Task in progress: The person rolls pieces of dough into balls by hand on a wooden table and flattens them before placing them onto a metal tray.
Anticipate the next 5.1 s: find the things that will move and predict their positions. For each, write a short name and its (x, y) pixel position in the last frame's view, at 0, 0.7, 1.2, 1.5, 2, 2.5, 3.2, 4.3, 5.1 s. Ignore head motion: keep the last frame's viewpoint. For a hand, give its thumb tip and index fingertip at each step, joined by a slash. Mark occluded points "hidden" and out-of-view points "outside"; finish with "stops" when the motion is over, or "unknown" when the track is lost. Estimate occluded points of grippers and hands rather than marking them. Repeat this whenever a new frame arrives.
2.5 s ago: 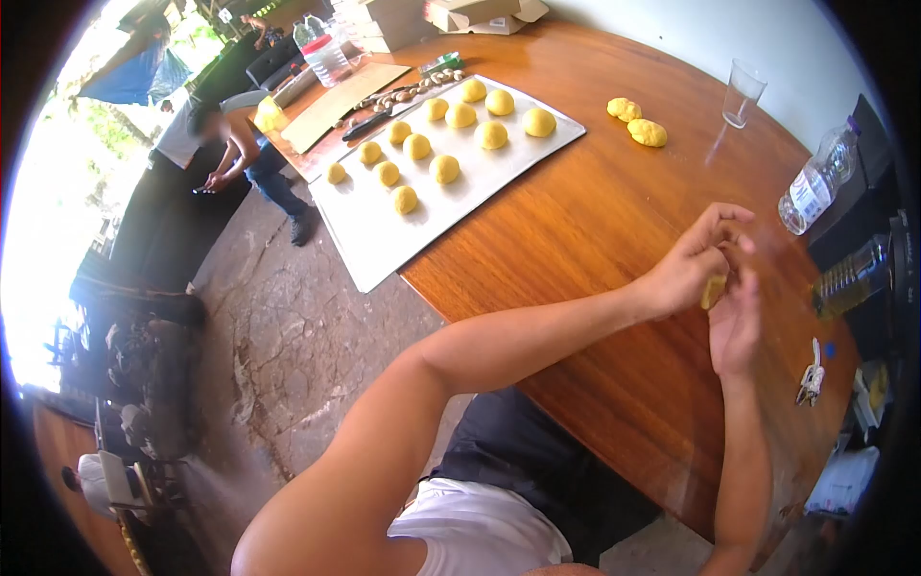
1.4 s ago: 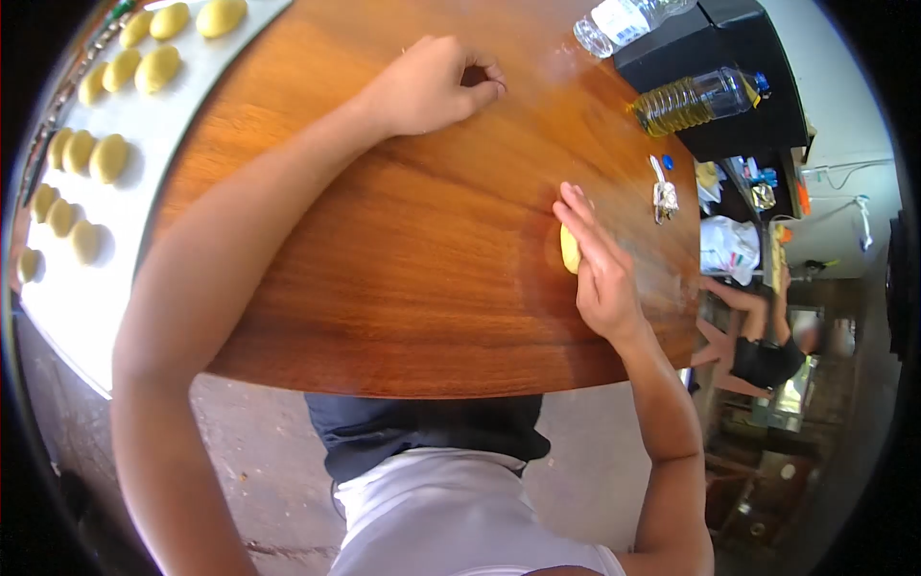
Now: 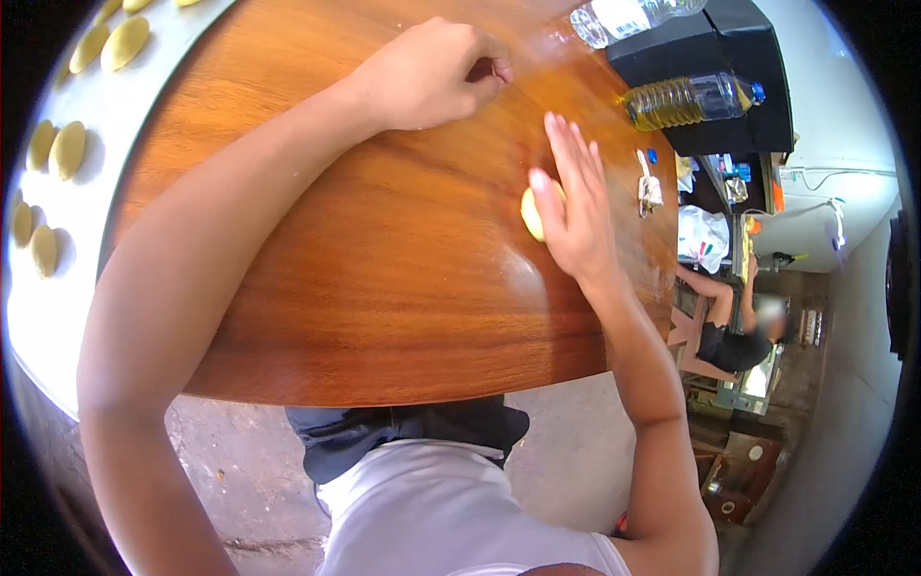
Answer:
yellow dough ball: (535, 213) (530, 180) (563, 231) (508, 256) (516, 263) (513, 271) (510, 280) (560, 251) (515, 278)
left hand: (492, 81)/(497, 69) (485, 66)/(498, 58) (487, 74)/(498, 68) (481, 75)/(489, 71) (486, 83)/(490, 78) (489, 85)/(491, 84) (477, 80)/(492, 79) (561, 327)/(587, 267) (499, 297)/(526, 241)
right hand: (527, 178)/(545, 127) (483, 157)/(510, 108) (541, 204)/(556, 159) (479, 293)/(478, 238) (471, 260)/(472, 211) (447, 206)/(457, 153) (496, 292)/(491, 252) (599, 126)/(580, 115) (620, 117)/(603, 111)

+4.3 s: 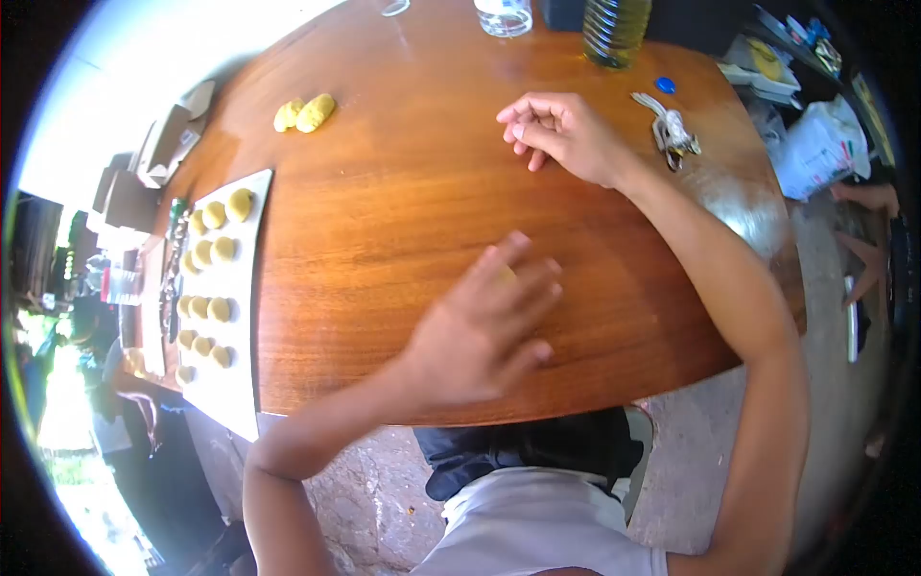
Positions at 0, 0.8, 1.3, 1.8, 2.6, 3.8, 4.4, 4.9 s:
yellow dough ball: (505, 276) (457, 317) (457, 275) (457, 239) (459, 289) hidden (515, 370) hidden
plastic bottle of cooking oil: (616, 26) (616, 26) (616, 26) (616, 26) (616, 26) (616, 26) (616, 26) (624, 0)
left hand: (542, 350)/(555, 277) (456, 336)/(446, 287) (549, 305)/(528, 235) (447, 211)/(431, 165) (505, 341)/(433, 248) (600, 304)/(570, 222) (506, 385)/(519, 345) (510, 390)/(505, 342)
right hand: (512, 126)/(500, 127) (542, 92)/(530, 99) (551, 97)/(540, 102) (543, 99)/(534, 105) (544, 105)/(534, 108) (537, 110)/(529, 112) outside outside

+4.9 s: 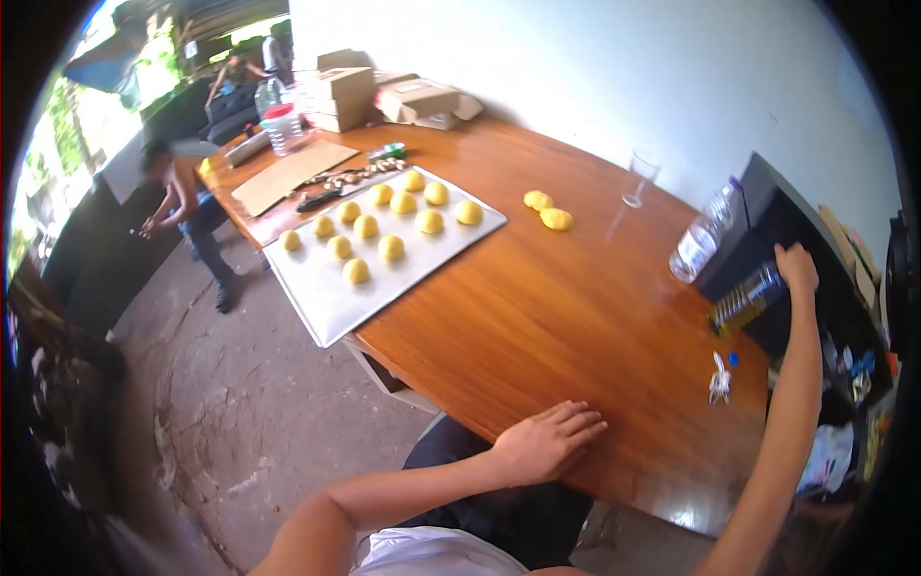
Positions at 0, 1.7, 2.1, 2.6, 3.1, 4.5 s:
plastic bottle of cooking oil: (747, 300) (751, 289) (778, 268) (749, 298) (741, 301) (741, 301)
left hand: (580, 452)/(602, 421) (583, 452)/(598, 419) (585, 452)/(599, 419) (583, 450)/(600, 416) (612, 381)/(625, 350) (582, 280)/(592, 293)
right hand: (781, 246)/(792, 251) (800, 287)/(793, 296) (791, 316)/(783, 323) (779, 248)/(786, 255) (748, 244)/(742, 242) (586, 423)/(584, 401)

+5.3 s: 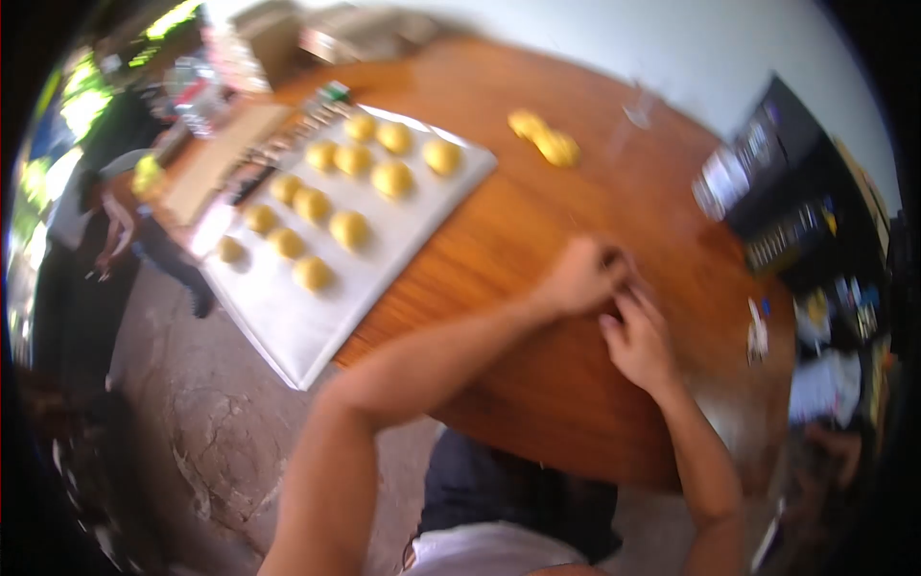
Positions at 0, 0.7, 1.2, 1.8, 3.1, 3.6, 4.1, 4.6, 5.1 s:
yellow dough ball: (644, 396) (647, 370) (637, 351) hidden hidden (601, 347) (629, 361) (657, 375) (660, 340)
left hand: (625, 264)/(629, 262) (628, 263)/(624, 258) (654, 330)/(659, 301) (692, 372)/(706, 343) (647, 393)/(661, 351) (607, 345)/(603, 289) (662, 393)/(679, 367) (681, 370)/(653, 380) (645, 351)/(657, 334)
right hand: (615, 324)/(617, 287) (630, 387)/(636, 345) (715, 316)/(691, 288) (744, 287)/(729, 276) (722, 293)/(710, 294) (719, 296)/(708, 297) stops

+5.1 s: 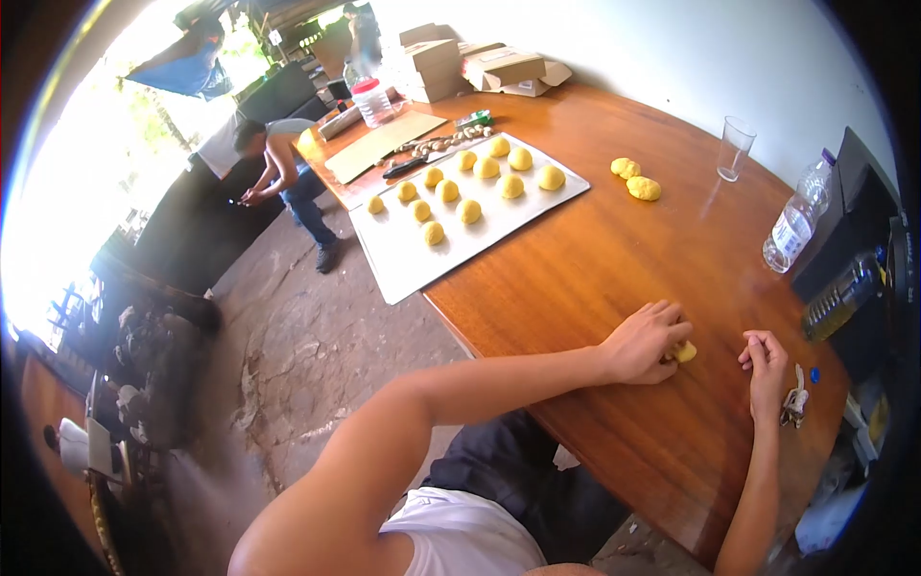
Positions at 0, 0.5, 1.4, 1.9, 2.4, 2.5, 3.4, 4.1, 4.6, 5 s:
yellow dough ball: (684, 350) (677, 330) (666, 335) (660, 338) (640, 362) (670, 331) hidden hidden hidden (636, 390)
left hand: (668, 357)/(681, 343) (690, 338)/(677, 349) (693, 347)/(715, 310) (668, 350)/(682, 316) (628, 378)/(654, 340) (673, 343)/(681, 309) (698, 361)/(706, 318) (685, 413)/(706, 370) (709, 351)/(715, 313) (638, 406)/(668, 373)

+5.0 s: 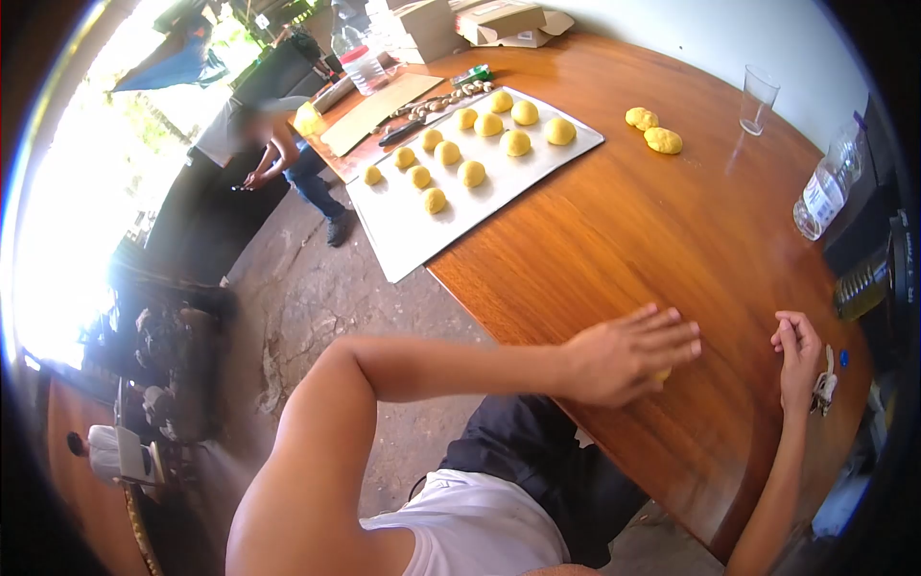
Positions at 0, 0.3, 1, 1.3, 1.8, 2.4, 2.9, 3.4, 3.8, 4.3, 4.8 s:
yellow dough ball: (662, 374) (676, 365) (708, 341) (721, 331) (703, 336) hidden hidden hidden hidden hidden hidden
left hand: (663, 392)/(697, 355) (725, 337)/(741, 307) (724, 338)/(691, 350) (724, 337)/(730, 323) (703, 325)/(717, 313) (696, 354)/(718, 334) (720, 367)/(733, 348) (722, 359)/(705, 344) (673, 387)/(705, 385) (734, 387)/(748, 327) (711, 328)/(726, 287)

